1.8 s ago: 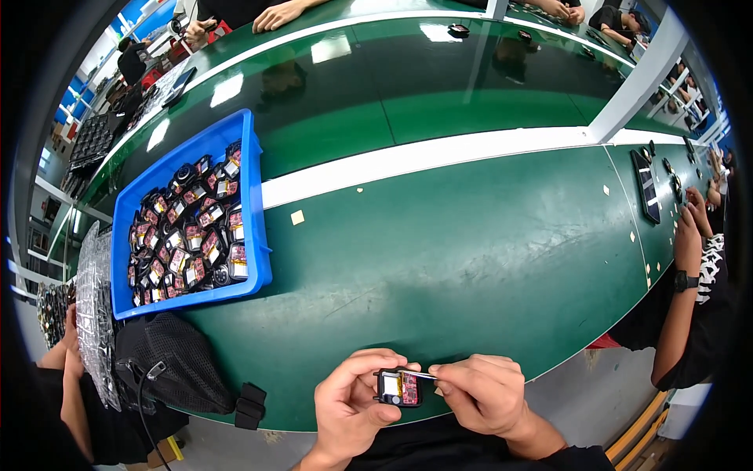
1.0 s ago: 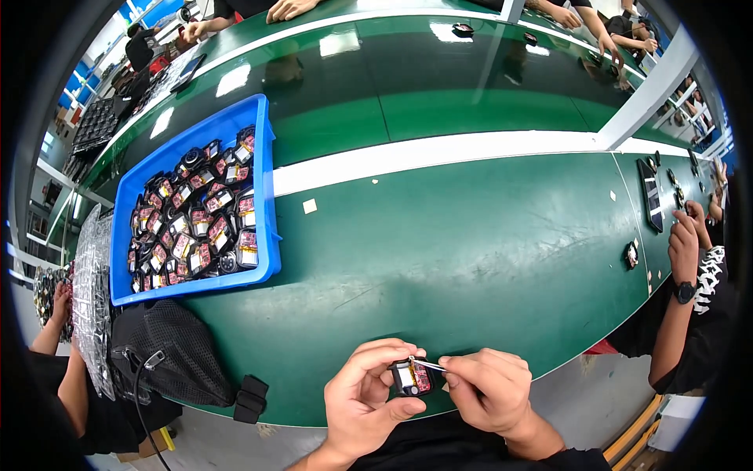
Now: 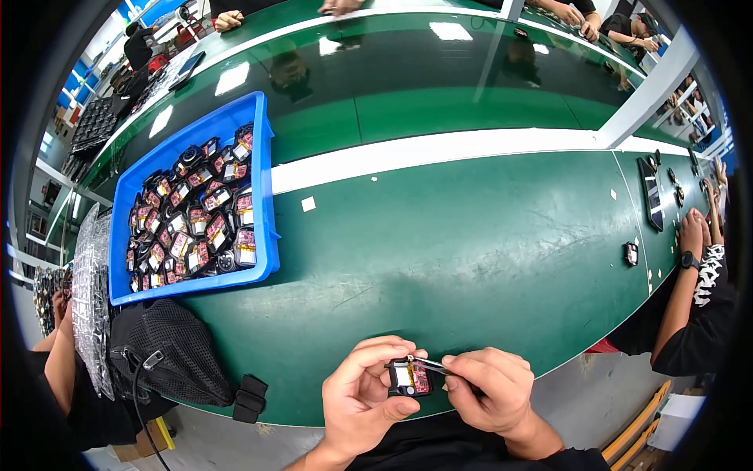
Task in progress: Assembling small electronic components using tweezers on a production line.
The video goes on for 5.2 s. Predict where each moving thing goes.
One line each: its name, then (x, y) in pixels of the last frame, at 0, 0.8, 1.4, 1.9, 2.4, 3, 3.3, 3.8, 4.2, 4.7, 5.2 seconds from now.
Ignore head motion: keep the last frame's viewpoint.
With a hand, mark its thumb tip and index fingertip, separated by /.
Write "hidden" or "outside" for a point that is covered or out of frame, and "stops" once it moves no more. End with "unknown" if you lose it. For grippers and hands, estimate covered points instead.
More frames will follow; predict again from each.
metal tweezers: (438, 367) (435, 369) (434, 369) (434, 369) (435, 369) (431, 369) (431, 368) (428, 368) (449, 363) (455, 363) (458, 361)
open black smartwatch case: (411, 377) (409, 380) (408, 381) (407, 380) (406, 381) (403, 379) (403, 380) (404, 378) (401, 379) (269, 339) (211, 263)
left hand: (416, 408)/(400, 346) (413, 414)/(402, 348) (410, 413)/(401, 348) (415, 414)/(403, 348) (405, 411)/(401, 347) (400, 410)/(400, 344) (402, 407)/(399, 343) (409, 406)/(399, 342) (403, 414)/(395, 348) (269, 390)/(247, 301) (218, 269)/(193, 238)

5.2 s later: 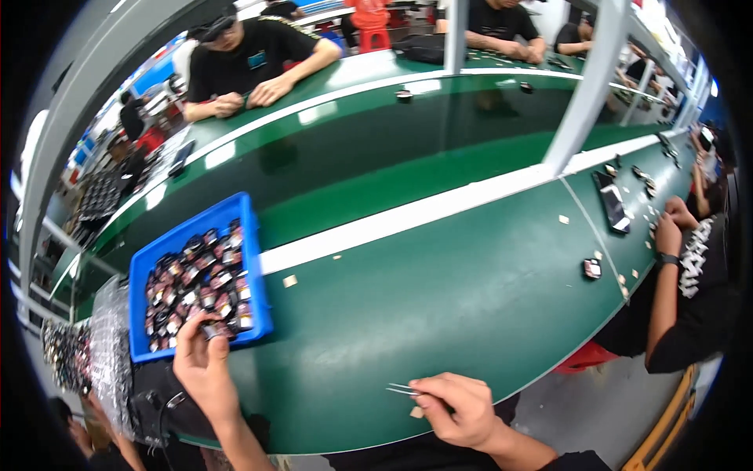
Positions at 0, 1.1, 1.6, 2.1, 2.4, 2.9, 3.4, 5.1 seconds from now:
open black smartwatch case: (591, 268) (512, 289) (411, 375) (396, 420) (368, 406) (376, 403) stops
left hand: (219, 335)/(199, 313) (298, 376)/(277, 351) (382, 415)/(365, 382) (382, 433)/(389, 392) (370, 430)/(356, 384) (386, 425)/(360, 384) (391, 426)/(363, 385) (395, 429)/(362, 387)
right hand: (418, 395)/(413, 385) (511, 301)/(531, 283) (419, 389)/(419, 354) (406, 434)/(390, 402) (412, 403)/(396, 377) (417, 398)/(405, 380) (418, 397)/(408, 380) (419, 391)/(412, 380)

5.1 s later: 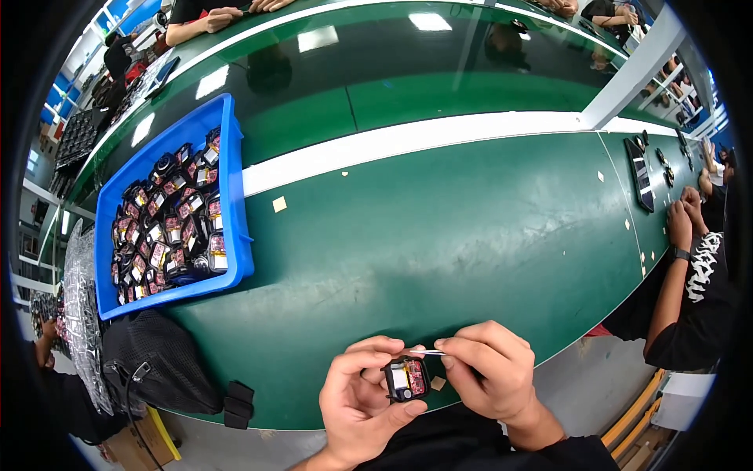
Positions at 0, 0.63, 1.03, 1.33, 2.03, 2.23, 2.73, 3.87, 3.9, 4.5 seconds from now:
metal tweezers: (433, 352) (431, 357) (431, 356) (429, 353) (430, 356) (428, 358) (448, 353) (424, 361) (426, 359) (424, 379)
open black smartwatch case: (406, 379) (405, 375) (407, 374) (404, 373) (407, 375) (409, 377) (359, 378) hidden hidden hidden
left hand: (424, 410)/(383, 352) (425, 404)/(386, 353) (426, 401)/(385, 352) (424, 402)/(383, 352) (425, 401)/(395, 351) (427, 402)/(399, 350) (383, 412)/(331, 346) (392, 403)/(374, 354) (407, 403)/(391, 358) (419, 397)/(404, 370)
right hand: (447, 357)/(445, 343) (444, 361)/(442, 347) (445, 360)/(443, 345) (444, 360)/(442, 344) (444, 366)/(439, 346) (444, 367)/(440, 349) (451, 356)/(450, 344) (439, 361)/(434, 345) (438, 364)/(433, 345) (432, 379)/(427, 359)

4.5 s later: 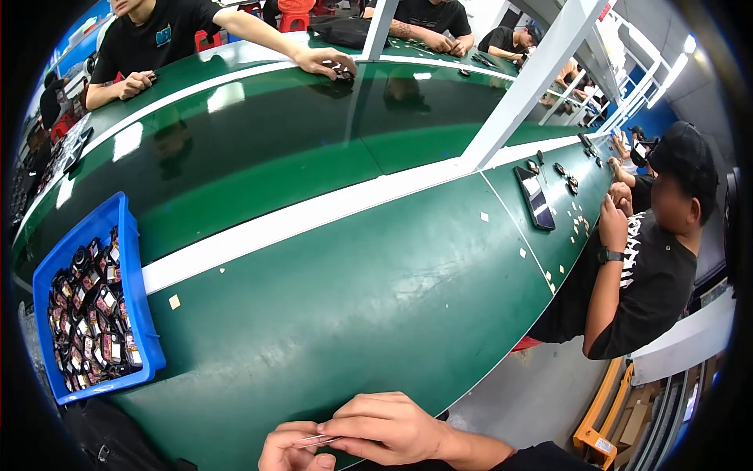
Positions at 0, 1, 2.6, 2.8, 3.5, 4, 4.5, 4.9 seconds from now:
left hand: (327, 454)/(310, 434) (278, 435)/(277, 427) (289, 443)/(282, 427) (289, 443)/(282, 424) (289, 440)/(283, 430) (293, 446)/(285, 435) (288, 441)/(279, 426) (292, 441)/(279, 427)

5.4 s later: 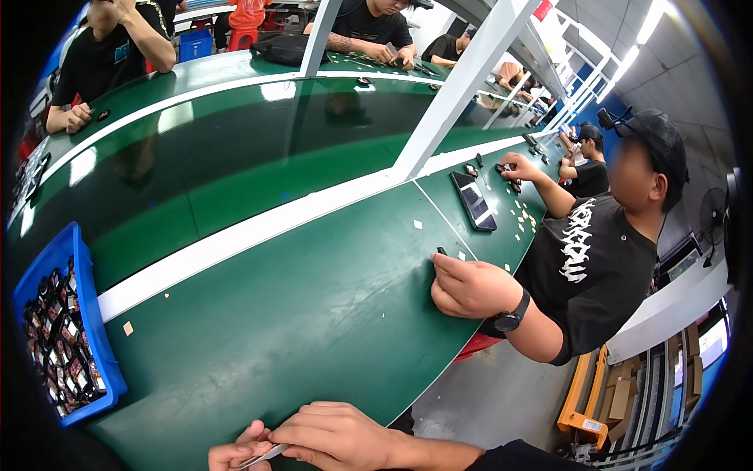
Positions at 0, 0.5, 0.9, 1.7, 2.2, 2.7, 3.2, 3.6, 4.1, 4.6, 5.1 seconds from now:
metal tweezers: (269, 455) (362, 340) (409, 297) (340, 466) (295, 436) (282, 439) (289, 442) (289, 441) (287, 440) (282, 439) (298, 430)
open black smartwatch case: hidden (424, 266) (412, 275) (277, 462) (250, 459) (243, 456) (247, 457) (248, 458) (249, 458) (247, 456) (168, 467)
left hand: (262, 463)/(244, 447) (275, 457)/(263, 439) (277, 459)/(271, 443) outside/(253, 434) outside/(250, 431) outside/(244, 430) outside/(248, 432) outside/(249, 433) outside/(250, 432) outside/(245, 431) outside/(158, 440)
right hand: (286, 458)/(280, 444) (365, 349)/(364, 322) (397, 300)/(414, 279) outside/(314, 445) (297, 469)/(292, 425) (293, 442)/(278, 424) (297, 439)/(292, 433) (296, 440)/(292, 434) (294, 441)/(292, 433) (297, 442)/(288, 433) (298, 430)/(295, 425)

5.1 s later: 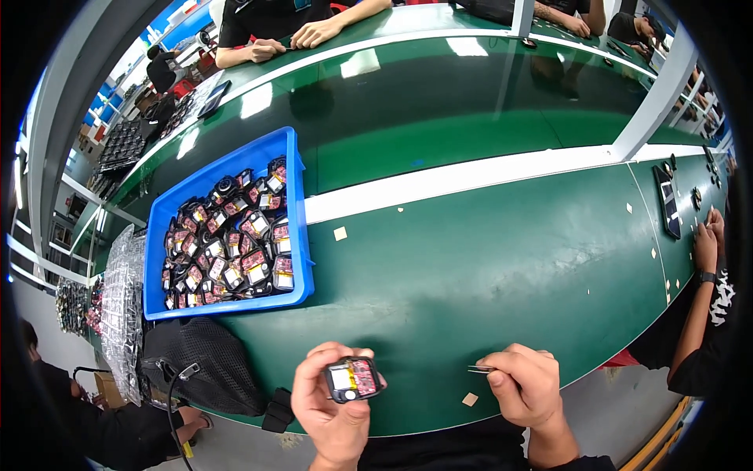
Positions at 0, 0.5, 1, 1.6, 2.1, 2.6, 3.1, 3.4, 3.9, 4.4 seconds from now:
metal tweezers: (485, 370) (482, 370) (471, 377) (459, 391) (455, 396) (445, 394) (476, 375) (537, 345) (608, 294) (489, 412)
open black smartwatch case: (353, 379) (232, 297) hidden hidden hidden hidden hidden hidden hidden hidden
open black smartwatch case: hidden hidden hidden hidden hidden hidden (653, 260) (653, 260) (602, 272) (447, 402)
left hand: (362, 408)/(331, 348) (251, 302)/(231, 297) (398, 396)/(381, 356) (439, 395)/(432, 388) (448, 399)/(436, 389) (422, 399)/(407, 393) (407, 394)/(396, 387) (417, 402)/(407, 392) (427, 403)/(414, 393) (462, 431)/(434, 371)
right hand: (485, 370)/(484, 364) (482, 371)/(483, 366) (473, 380)/(474, 368) (460, 393)/(464, 375) (460, 399)/(463, 382) (455, 399)/(459, 379) (501, 371)/(496, 358) (629, 296)/(643, 273) (595, 291)/(605, 279) (459, 420)/(468, 399)

